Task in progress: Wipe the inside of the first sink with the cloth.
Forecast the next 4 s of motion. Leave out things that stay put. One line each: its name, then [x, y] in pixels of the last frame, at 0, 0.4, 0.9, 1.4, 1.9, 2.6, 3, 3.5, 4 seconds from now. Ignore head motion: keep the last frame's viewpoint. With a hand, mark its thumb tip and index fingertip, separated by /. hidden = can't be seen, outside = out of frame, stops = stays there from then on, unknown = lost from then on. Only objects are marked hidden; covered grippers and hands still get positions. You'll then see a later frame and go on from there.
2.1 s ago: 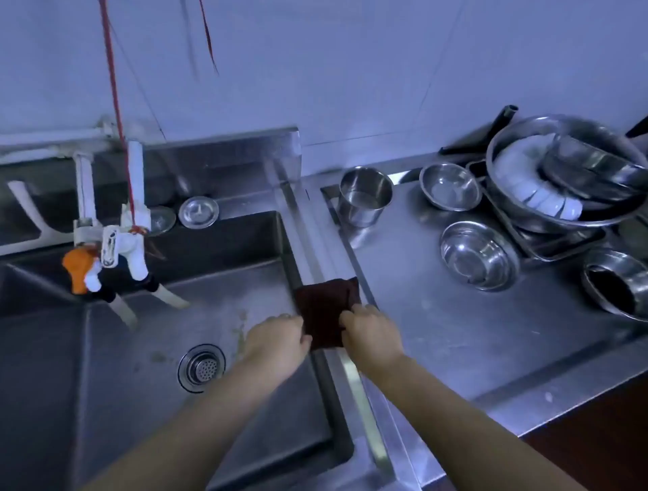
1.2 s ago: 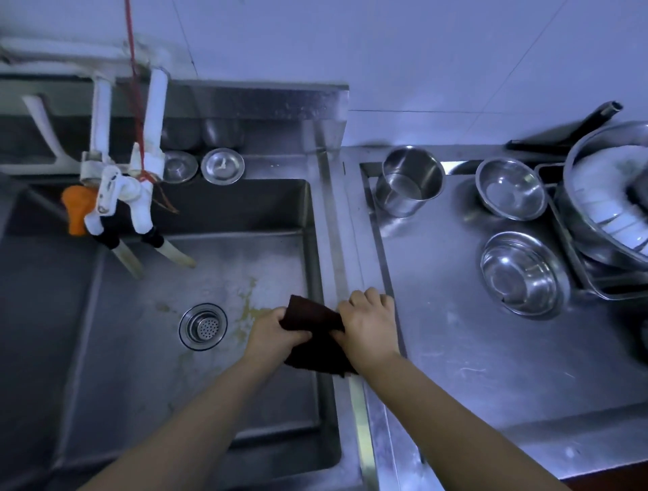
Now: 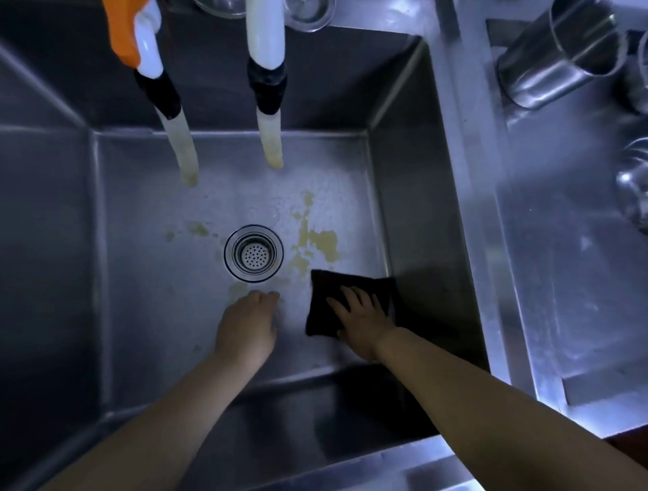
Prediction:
dark brown cloth: [348, 304] [340, 245] [350, 304] [343, 215] [337, 157] [313, 277] [287, 167] [282, 205] [301, 328]
left hand: [270, 321]/[276, 291] [246, 312]/[241, 265] [247, 311]/[214, 264] [246, 320]/[213, 261] [244, 320]/[211, 260] [243, 319]/[210, 259] [242, 319]/[208, 259] [241, 323]/[209, 260] [162, 330]/[132, 276]
right hand: [338, 329]/[329, 295] [320, 256]/[324, 228] [331, 340]/[334, 297] [321, 232]/[326, 197] [311, 171]/[324, 140] [293, 302]/[287, 268] [271, 186]/[266, 156] [262, 228]/[253, 198] [296, 370]/[270, 339]

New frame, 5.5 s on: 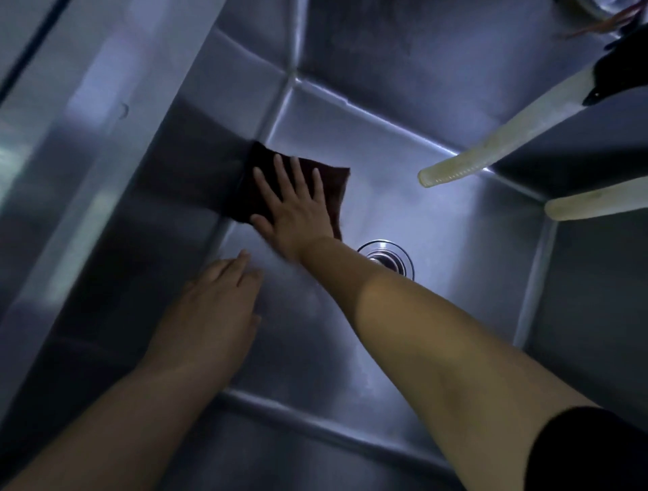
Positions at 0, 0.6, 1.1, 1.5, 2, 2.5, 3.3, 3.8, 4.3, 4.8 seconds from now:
dark brown cloth: [292, 190] [462, 212] [405, 168] [319, 121] [301, 293] [308, 248] [259, 361] [394, 407] [272, 278] [308, 338]
left hand: [262, 308]/[264, 260] [239, 345]/[248, 298] [252, 319]/[254, 286] [239, 284]/[249, 260] [182, 354]/[198, 329] [97, 401]/[120, 392] [118, 382]/[105, 401] [100, 398]/[95, 407] [119, 385]/[97, 406] [129, 384]/[102, 401]
right hand: [255, 215]/[259, 171] [426, 213]/[446, 181] [367, 158]/[408, 138] [274, 133]/[289, 93] [271, 330]/[262, 283] [280, 268]/[280, 225] [249, 397]/[218, 375] [392, 442]/[349, 411] [243, 319]/[229, 268] [275, 371]/[263, 326]

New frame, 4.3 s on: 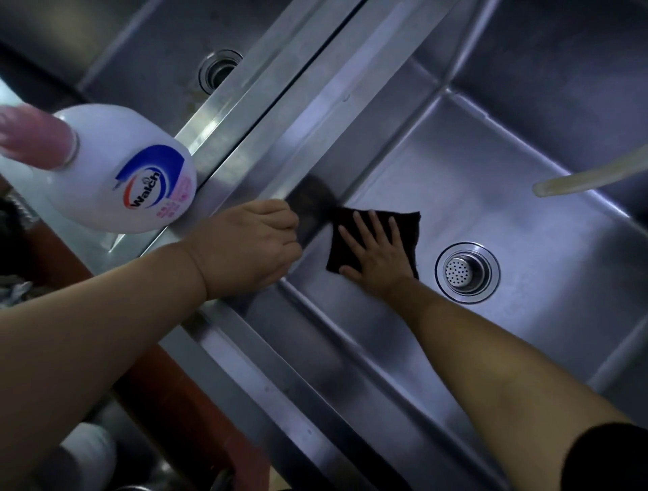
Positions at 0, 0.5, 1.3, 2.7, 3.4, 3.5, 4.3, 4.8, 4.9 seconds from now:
dark brown cloth: [374, 244] [386, 299] [499, 314] [487, 286] [481, 291] [482, 291] [477, 299] [442, 370] [423, 364]
left hand: [291, 254]/[278, 261] [295, 256]/[279, 260] [376, 280]/[396, 269] [382, 299]/[426, 260] [380, 301]/[426, 258] [380, 301]/[427, 258] [380, 310]/[428, 260] [364, 272]/[389, 249] [356, 270]/[372, 250]
right hand: [343, 266]/[344, 226] [353, 313]/[355, 276] [462, 303]/[485, 282] [447, 282]/[460, 270] [451, 275]/[451, 278] [450, 274]/[451, 274] [451, 279]/[453, 292] [408, 382]/[405, 345] [395, 382]/[384, 349]

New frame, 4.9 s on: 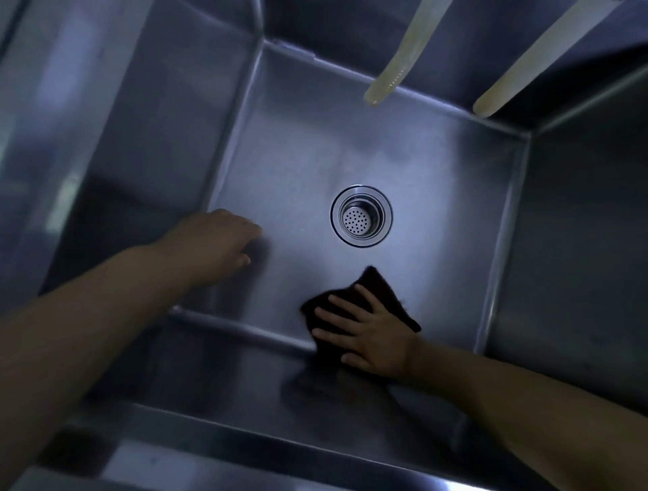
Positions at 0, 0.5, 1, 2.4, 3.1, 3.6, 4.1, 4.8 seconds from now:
dark brown cloth: [357, 320] [309, 188] [277, 248] [372, 313] [442, 253] [431, 340] [458, 292] [434, 136]
left hand: [246, 259]/[256, 231] [216, 213]/[224, 199] [222, 211]/[230, 194] [286, 262]/[306, 221] [287, 268]/[310, 221] [288, 284]/[307, 223] [288, 275]/[306, 218] [286, 256]/[305, 211]
right hand: [339, 352]/[316, 325] [283, 208]/[281, 172] [253, 278]/[241, 242] [348, 339]/[338, 302] [408, 249]/[436, 224] [425, 312]/[454, 336] [451, 261]/[482, 290] [400, 132]/[432, 108]

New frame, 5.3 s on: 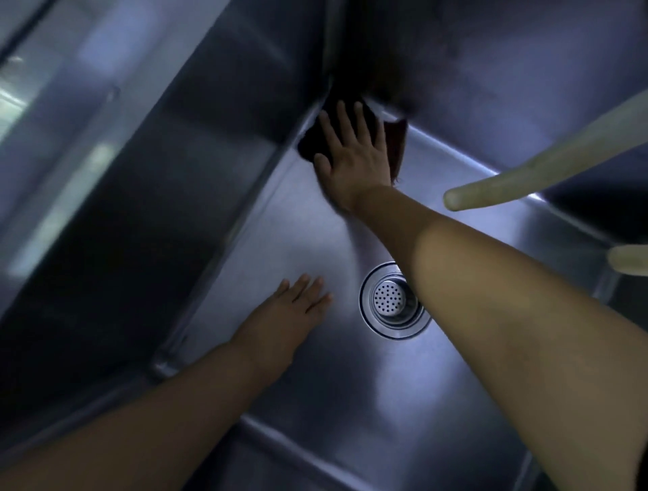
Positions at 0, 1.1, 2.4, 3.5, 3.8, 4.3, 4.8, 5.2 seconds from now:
dark brown cloth: [354, 142] [309, 227] [314, 393] [517, 318] [437, 436] [507, 345] [559, 273] [502, 368]
left hand: [289, 342]/[330, 286] [126, 403]/[142, 382] [168, 404]/[172, 369] [336, 386]/[339, 358] [332, 380]/[336, 358] [339, 380]/[341, 355] [333, 374]/[330, 351] [327, 371]/[318, 357]
right hand: [319, 157]/[326, 115] [273, 248]/[280, 204] [286, 428]/[270, 381] [473, 323]/[498, 282] [400, 466]/[397, 409] [469, 371]/[473, 319] [524, 278]/[555, 239] [459, 376]/[481, 335]

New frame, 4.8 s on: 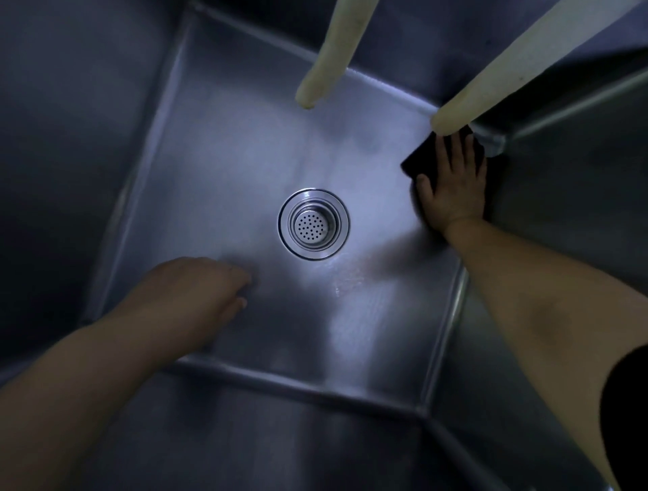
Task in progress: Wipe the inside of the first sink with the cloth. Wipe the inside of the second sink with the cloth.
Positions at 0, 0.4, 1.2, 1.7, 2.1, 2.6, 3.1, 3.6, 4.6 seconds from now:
dark brown cloth: [449, 169] [409, 260] [235, 423] hidden hidden hidden hidden hidden outside
left hand: [250, 294]/[249, 277] [243, 292]/[236, 284] [46, 473]/[90, 376] unknown
right hand: [422, 180]/[443, 139] [375, 276]/[391, 238] [252, 425]/[204, 379] unknown

